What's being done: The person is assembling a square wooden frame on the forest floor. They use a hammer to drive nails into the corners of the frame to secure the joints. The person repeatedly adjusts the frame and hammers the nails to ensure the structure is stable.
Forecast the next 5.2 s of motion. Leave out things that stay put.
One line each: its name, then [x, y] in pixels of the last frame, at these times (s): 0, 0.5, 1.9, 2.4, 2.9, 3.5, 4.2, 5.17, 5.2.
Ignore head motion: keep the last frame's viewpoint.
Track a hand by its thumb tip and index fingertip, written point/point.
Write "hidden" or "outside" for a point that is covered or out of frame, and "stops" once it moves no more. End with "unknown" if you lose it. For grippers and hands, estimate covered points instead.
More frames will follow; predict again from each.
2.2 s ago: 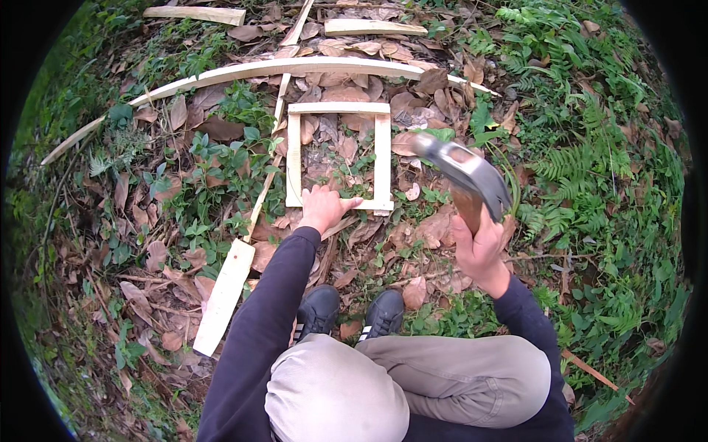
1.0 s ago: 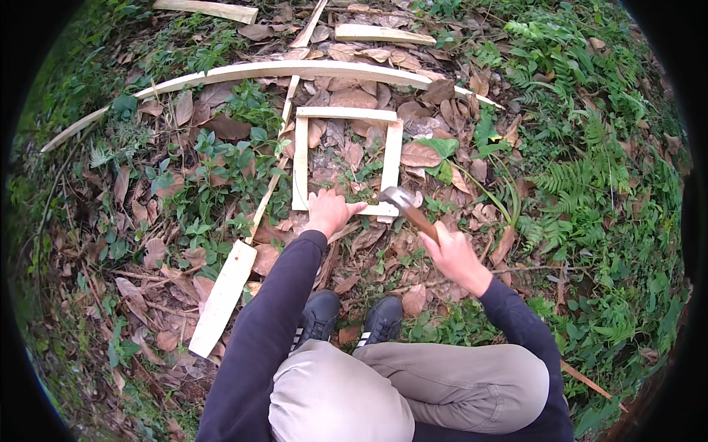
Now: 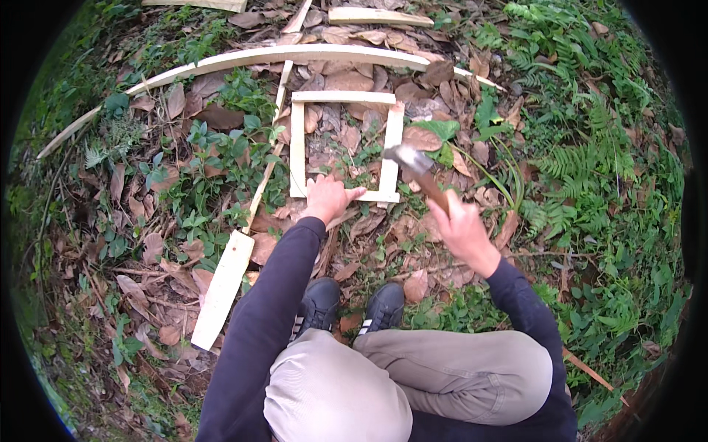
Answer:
square wooden frame: [344, 146] [345, 145] [349, 143] [349, 167] [348, 179] [350, 128] [325, 119] stops
claw hammer with wooden handle: [433, 191] [436, 200] [413, 204] [415, 209] [407, 217] [417, 174] [388, 146] [379, 132] [380, 132]
left hand: [363, 191]/[337, 193] [364, 193]/[337, 196] [360, 182]/[332, 187] [355, 215]/[327, 218] [356, 225]/[340, 231] [358, 184]/[341, 192] [342, 160]/[329, 168] [351, 178]/[327, 166] [351, 178]/[328, 166]
right hand: [433, 205]/[443, 202] [435, 217]/[445, 210] [389, 207]/[401, 203] [404, 200]/[396, 198] [392, 210]/[388, 210] [399, 171]/[406, 176] [370, 148]/[376, 146] [359, 147]/[379, 139] [359, 147]/[379, 139]

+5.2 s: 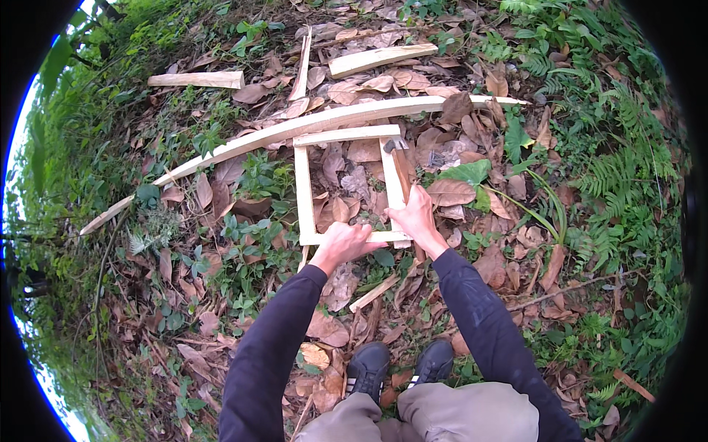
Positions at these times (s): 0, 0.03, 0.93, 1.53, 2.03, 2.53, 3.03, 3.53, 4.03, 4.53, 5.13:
claw hammer with wooden handle: [406, 190] [407, 190] [446, 259] [452, 240] [451, 249] [441, 254] [440, 256] [447, 259] [437, 272] [472, 267] [460, 266]
left hand: [385, 245]/[360, 236] [386, 245]/[361, 236] [376, 221]/[362, 227] [374, 221]/[362, 226] [378, 219]/[365, 224] [377, 221]/[364, 225] [375, 220]/[363, 223] [374, 217]/[362, 222] [374, 219]/[363, 224] [374, 220]/[363, 225] [378, 216]/[367, 222]
right hand: [389, 210]/[407, 197] [389, 210]/[408, 197] [443, 269]/[451, 272] [442, 258]/[454, 247] [449, 260]/[458, 246] [449, 268]/[458, 257] [440, 267]/[450, 265] [451, 271]/[461, 284] [440, 288]/[449, 290] [464, 294]/[466, 292] [458, 276]/[460, 281]

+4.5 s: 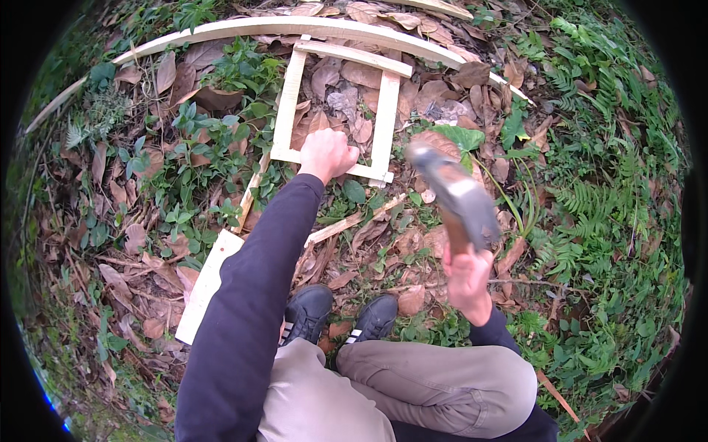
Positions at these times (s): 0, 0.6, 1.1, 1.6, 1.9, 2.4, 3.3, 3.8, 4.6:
claw hammer with wooden handle: [459, 230] [433, 225] [420, 207] [416, 210] [410, 212] [427, 203] [451, 252] [410, 215] [415, 206]
right hand: [448, 255]/[443, 253] [431, 235]/[427, 240] [425, 224]/[426, 230] [419, 227]/[420, 238] [416, 226]/[420, 237] [429, 220]/[427, 231] [434, 238]/[431, 235] [415, 226]/[421, 233] [419, 220]/[424, 233]

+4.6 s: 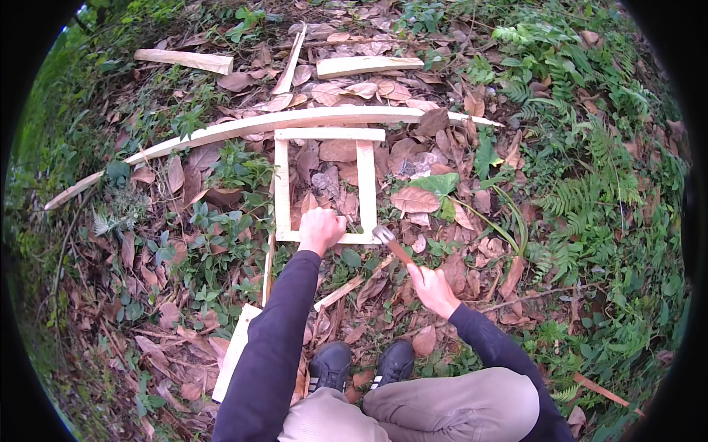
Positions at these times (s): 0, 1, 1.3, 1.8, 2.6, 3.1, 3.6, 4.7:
square wooden frame: [325, 186] [327, 183] [329, 236] [343, 277] [342, 304] [345, 308] [335, 278] [340, 286]
claw hammer with wooden handle: [405, 257] [449, 285] [468, 273] [424, 250] [421, 278] [420, 274] [400, 262] [409, 267]
left hand: [341, 216]/[328, 223] [366, 233]/[333, 209] [384, 208]/[325, 214] [395, 206]/[337, 232] [375, 234]/[330, 247] [376, 230]/[335, 249] [392, 235]/[387, 204] [393, 234]/[388, 227]
right hand: [410, 270]/[419, 279] [451, 301]/[439, 310] [435, 288]/[449, 277] [380, 275]/[408, 272] [385, 297]/[407, 297] [388, 301]/[407, 286] [362, 280]/[386, 276] [371, 284]/[388, 284]

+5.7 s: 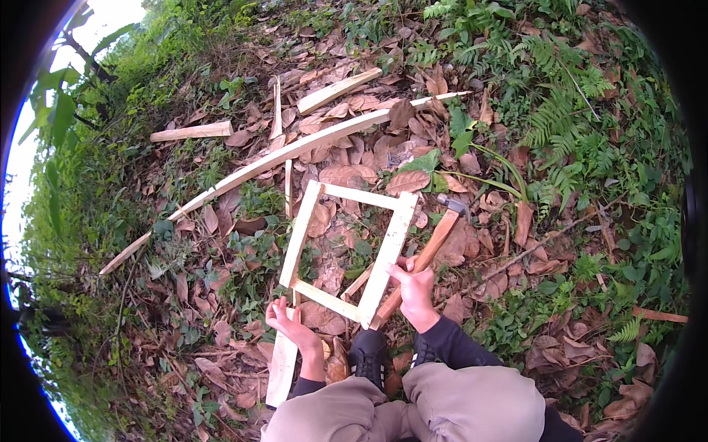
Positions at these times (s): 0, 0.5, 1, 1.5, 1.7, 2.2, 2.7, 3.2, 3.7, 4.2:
square wooden frame: [347, 251] [330, 224] [316, 222] [330, 213] [322, 204] [323, 195] [335, 199] [330, 245] [316, 237] [317, 224]
claw hammer with wooden handle: [420, 261] [412, 255] [427, 278] [433, 275] [455, 262] [454, 259] [419, 200] [390, 191] [342, 184] [386, 203]
left hand: [272, 308]/[274, 302] [315, 274]/[305, 260] [287, 256]/[259, 248] [355, 243]/[343, 232] [341, 230]/[333, 213] [361, 223]/[345, 210] [401, 209]/[377, 196] [384, 260]/[372, 244] [320, 191]/[315, 172] [296, 158]/[291, 166]
right hand: [389, 265]/[410, 265] [387, 256]/[393, 263] [414, 279]/[420, 296] [421, 281]/[428, 296] [439, 269]/[443, 284] [439, 271]/[444, 284] [384, 220]/[399, 213] [358, 216]/[366, 201] [326, 208]/[340, 205] [370, 214]/[379, 228]

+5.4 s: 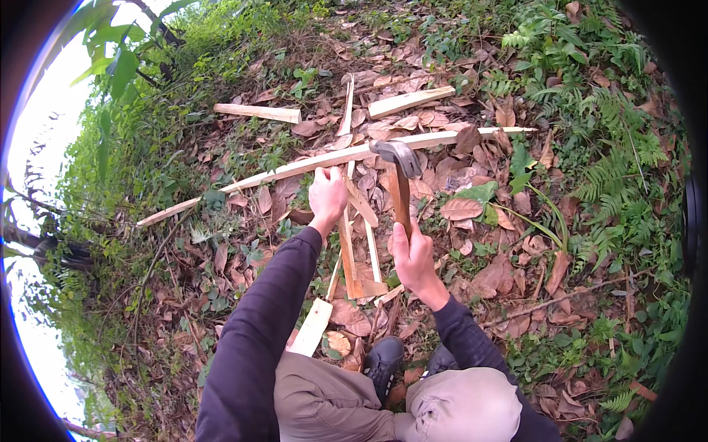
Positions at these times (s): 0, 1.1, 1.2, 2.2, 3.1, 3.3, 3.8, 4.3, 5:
square wooden frame: [356, 238] [347, 248] [345, 247] [357, 244] [359, 244] [357, 241] [342, 236] [331, 244] [327, 227]
claw hammer with wooden handle: [403, 212] [383, 219] [383, 212] [417, 180] [388, 229] [418, 215] [451, 245] [418, 229] [393, 253]
left hand: [333, 168]/[330, 177] [309, 179]/[310, 185] [310, 178]/[311, 184] [322, 168]/[323, 174] [330, 162]/[329, 170] [333, 162]/[326, 171] [351, 190]/[337, 191] [394, 204]/[364, 205] [286, 306]/[289, 275]
right hand: [394, 226]/[393, 228] [383, 227]/[388, 237] [384, 223]/[387, 234] [408, 191]/[395, 216] [391, 215]/[387, 241] [422, 211]/[408, 235] [427, 243]/[438, 254] [369, 239]/[387, 232] [370, 248]/[375, 254]

